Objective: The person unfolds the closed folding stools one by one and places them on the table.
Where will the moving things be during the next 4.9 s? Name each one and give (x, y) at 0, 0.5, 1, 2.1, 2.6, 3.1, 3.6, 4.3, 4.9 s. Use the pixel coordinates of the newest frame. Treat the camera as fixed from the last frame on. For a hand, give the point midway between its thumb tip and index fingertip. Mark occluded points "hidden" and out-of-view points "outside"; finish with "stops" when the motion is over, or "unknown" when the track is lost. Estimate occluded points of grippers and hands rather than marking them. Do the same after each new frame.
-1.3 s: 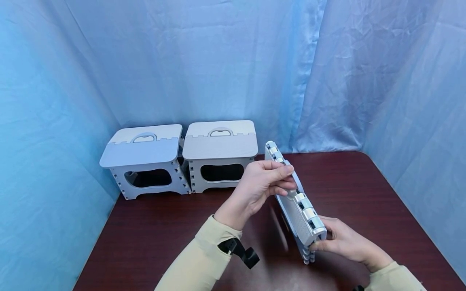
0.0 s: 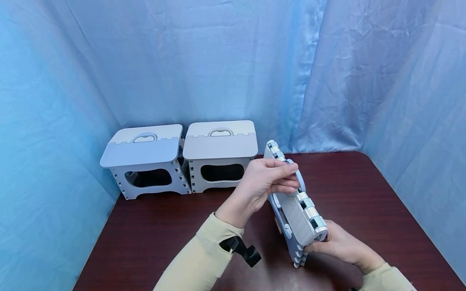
left hand: (298, 168) (299, 168) (285, 171) (298, 243) (299, 245) (299, 246) (298, 246) (289, 249) (284, 248)
right hand: (301, 237) (302, 235) (305, 230) (306, 227) (306, 227) (306, 227) (309, 231) stops

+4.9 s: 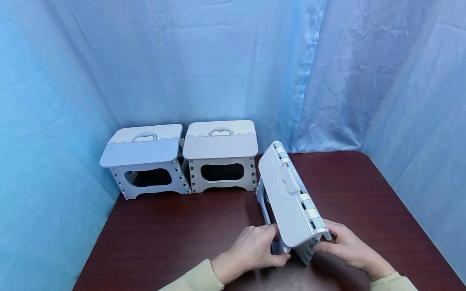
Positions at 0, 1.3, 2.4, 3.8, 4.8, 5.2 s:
left hand: (283, 247) (275, 246) (272, 246) (269, 246) stops
right hand: (309, 233) (315, 229) (318, 227) (319, 227) stops

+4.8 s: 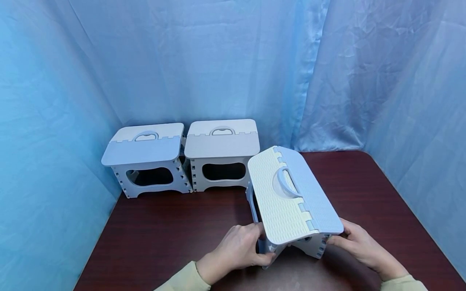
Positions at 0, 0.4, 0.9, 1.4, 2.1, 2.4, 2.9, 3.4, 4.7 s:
left hand: (270, 245) (269, 245) (268, 245) (268, 244) (248, 207) (248, 197) (265, 193) (282, 195) (283, 201)
right hand: (323, 226) (324, 226) (324, 226) (327, 226) (340, 210) (343, 200) (329, 193) (311, 196) (304, 200)

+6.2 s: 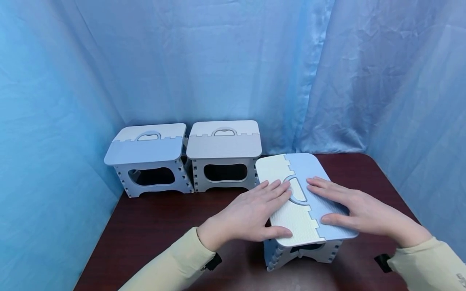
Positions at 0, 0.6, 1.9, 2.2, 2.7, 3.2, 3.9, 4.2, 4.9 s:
blue and white folding stool: (304, 209) (308, 208) (315, 205) (315, 203) (310, 199) (305, 196) (303, 192) stops
right hand: (315, 203) (320, 202) (328, 199) (327, 197) (326, 196) (324, 197) (323, 200) (321, 203) (315, 201)

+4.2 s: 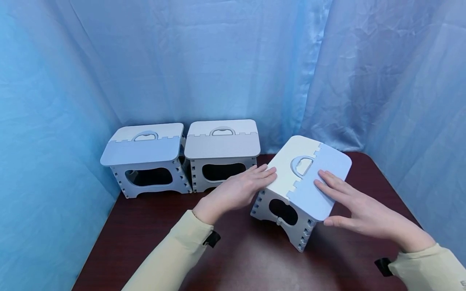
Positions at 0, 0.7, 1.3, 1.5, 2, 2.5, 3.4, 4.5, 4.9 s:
blue and white folding stool: (301, 190) (300, 188) (300, 187) (302, 187) (306, 188) (312, 189) (317, 185) (310, 173) (307, 172)
left hand: (269, 181) (268, 179) (289, 200) (294, 205) (301, 209) (305, 205) (300, 195) (285, 178) (278, 178)
right hand: (320, 202) (314, 200) (311, 198) (312, 199) (313, 200) (316, 201) (318, 194) (309, 177) (304, 174)

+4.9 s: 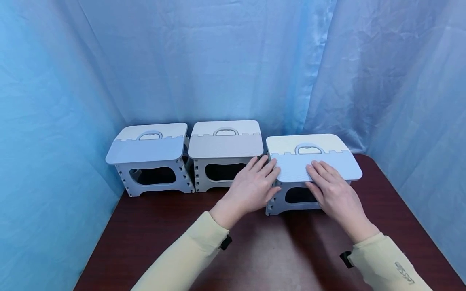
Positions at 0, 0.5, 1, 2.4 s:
blue and white folding stool: (310, 172) (307, 169) (304, 165) (302, 157)
left hand: (280, 178) (262, 177) (241, 187) (175, 203)
right hand: (307, 175) (305, 174) (301, 170) (302, 161)

